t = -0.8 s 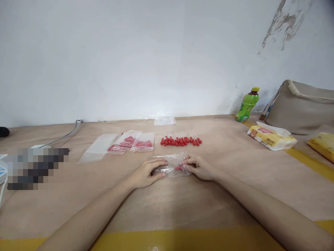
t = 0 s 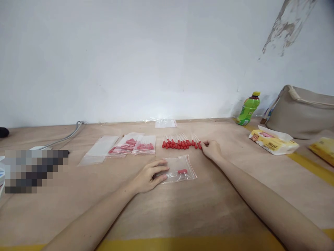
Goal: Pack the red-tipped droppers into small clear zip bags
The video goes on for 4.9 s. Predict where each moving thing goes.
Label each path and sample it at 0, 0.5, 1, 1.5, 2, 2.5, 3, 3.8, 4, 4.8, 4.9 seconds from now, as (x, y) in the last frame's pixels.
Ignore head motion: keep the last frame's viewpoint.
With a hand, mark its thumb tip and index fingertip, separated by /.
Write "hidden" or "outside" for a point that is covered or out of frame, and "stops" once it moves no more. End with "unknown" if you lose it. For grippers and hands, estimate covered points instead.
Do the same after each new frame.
red-tipped dropper: (197, 141) (205, 153) (186, 162) (183, 165) (174, 171) stops
red-tipped dropper: (194, 142) (194, 142) (194, 142) (194, 142) (194, 142) (200, 140) (207, 149) (201, 163) (200, 161) (177, 165) (175, 165)
right hand: (201, 142)/(201, 145) (216, 142)/(215, 145) (198, 158)/(199, 158) (192, 166)/(191, 162) (187, 165)/(191, 171) (203, 144)/(206, 146) (215, 150)/(214, 149) (208, 159)/(207, 159) (208, 158)/(207, 156) (186, 162)/(187, 166) (186, 162)/(187, 167)

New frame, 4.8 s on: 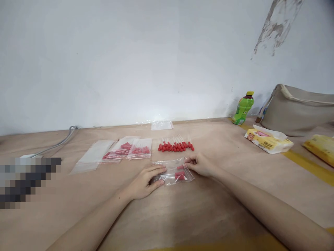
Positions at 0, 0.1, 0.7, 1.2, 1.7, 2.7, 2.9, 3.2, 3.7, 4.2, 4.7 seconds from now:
red-tipped dropper: (190, 144) (190, 144) (189, 143) (194, 139) (199, 152) (179, 166) (175, 168) (172, 168) stops
red-tipped dropper: hidden hidden hidden (188, 141) (188, 141) (188, 141) (188, 141) (188, 141) (188, 140) (198, 149) (194, 161)
left hand: (163, 182)/(169, 170) (163, 182)/(169, 170) (163, 182)/(167, 170) (162, 182)/(168, 170) (163, 182)/(169, 169) (163, 181)/(168, 167) (163, 182)/(168, 167) (163, 182)/(169, 168) (163, 182)/(169, 169) (163, 182)/(168, 170) (162, 182)/(164, 164)
right hand: (182, 165)/(184, 170) (182, 165)/(184, 170) (190, 149)/(191, 146) (201, 143)/(199, 143) (209, 151)/(206, 151) (187, 165)/(186, 161) (182, 163)/(183, 163) (181, 164)/(183, 163) (193, 143)/(196, 142) (208, 148)/(206, 150) (203, 158)/(200, 159)

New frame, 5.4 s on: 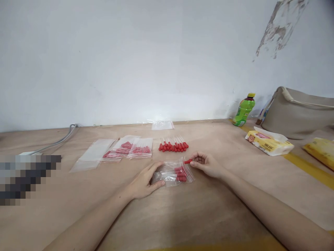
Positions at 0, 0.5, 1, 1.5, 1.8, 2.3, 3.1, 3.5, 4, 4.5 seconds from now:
clear zip bag: (173, 172) (173, 173) (173, 172) (172, 172) (174, 172) (175, 172) (168, 167) (147, 161) (142, 147) (143, 147)
red-tipped dropper: (181, 165) (178, 166) (177, 165) (171, 166) (170, 166) (170, 166) hidden hidden hidden hidden
left hand: (163, 182)/(165, 164) (164, 181)/(166, 164) (164, 181)/(166, 164) (163, 181)/(166, 164) (163, 182)/(168, 168) (165, 183)/(171, 169) (162, 166)/(164, 157) (153, 153)/(148, 141) (138, 141)/(135, 137) (99, 154)/(95, 156)
right hand: (191, 164)/(191, 161) (184, 162)/(184, 162) (184, 162)/(182, 160) (184, 163)/(181, 164) (185, 161)/(184, 166) (185, 162)/(188, 161) (183, 164)/(178, 161) (186, 167)/(189, 168) (191, 164)/(192, 166) (191, 166)/(191, 167)

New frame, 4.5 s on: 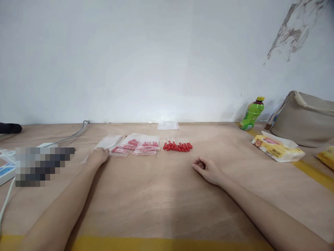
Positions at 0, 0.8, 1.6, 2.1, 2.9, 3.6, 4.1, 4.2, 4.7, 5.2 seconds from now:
clear zip bag: (104, 146) (190, 172) (190, 172) (188, 170) stops
red-tipped dropper: hidden hidden hidden hidden (166, 143) (172, 136) (157, 167) (162, 167) (184, 169) (186, 164)
left hand: (107, 148)/(103, 151) (176, 168)/(180, 165) (169, 179)/(177, 172) (177, 182)/(181, 175) (168, 157)/(169, 161) (163, 142)/(161, 146) (144, 167)/(145, 167) (149, 165)/(150, 166) (175, 170)/(172, 165) (174, 167)/(169, 163)
right hand: (193, 166)/(194, 167) (207, 150)/(207, 149) (184, 180)/(179, 166) (188, 177)/(182, 161) (190, 174)/(186, 159) (190, 173)/(185, 158) (190, 173)/(186, 159) (190, 173)/(186, 159) (189, 178)/(185, 159) (194, 178)/(189, 157)

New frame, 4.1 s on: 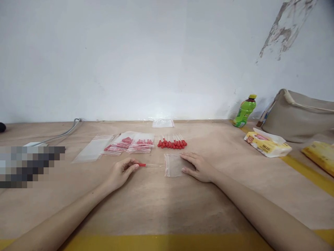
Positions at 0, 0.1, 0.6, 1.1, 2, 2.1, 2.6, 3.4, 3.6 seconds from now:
red-tipped dropper: (150, 165) (156, 164) (178, 166) (178, 161) stops
red-tipped dropper: hidden hidden hidden hidden (163, 139) (164, 140) (152, 147) (163, 164) (170, 163)
left hand: (138, 165)/(139, 165) (144, 163)/(144, 164) (170, 168)/(167, 163) (168, 165)/(164, 161) (164, 141)/(160, 143) (167, 140)/(162, 141) (142, 151)/(140, 151) (156, 165)/(155, 164) (162, 165)/(160, 163)

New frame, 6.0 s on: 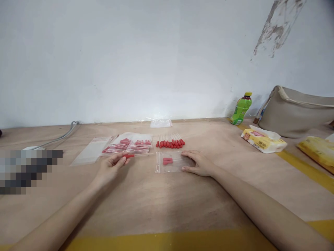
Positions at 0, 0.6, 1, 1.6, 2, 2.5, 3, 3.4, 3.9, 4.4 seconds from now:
red-tipped dropper: hidden (153, 157) (163, 158) (169, 158) (171, 156) stops
red-tipped dropper: hidden (158, 141) (158, 141) (158, 141) (158, 141) (158, 141) (160, 139) (134, 161) (142, 169) (162, 165)

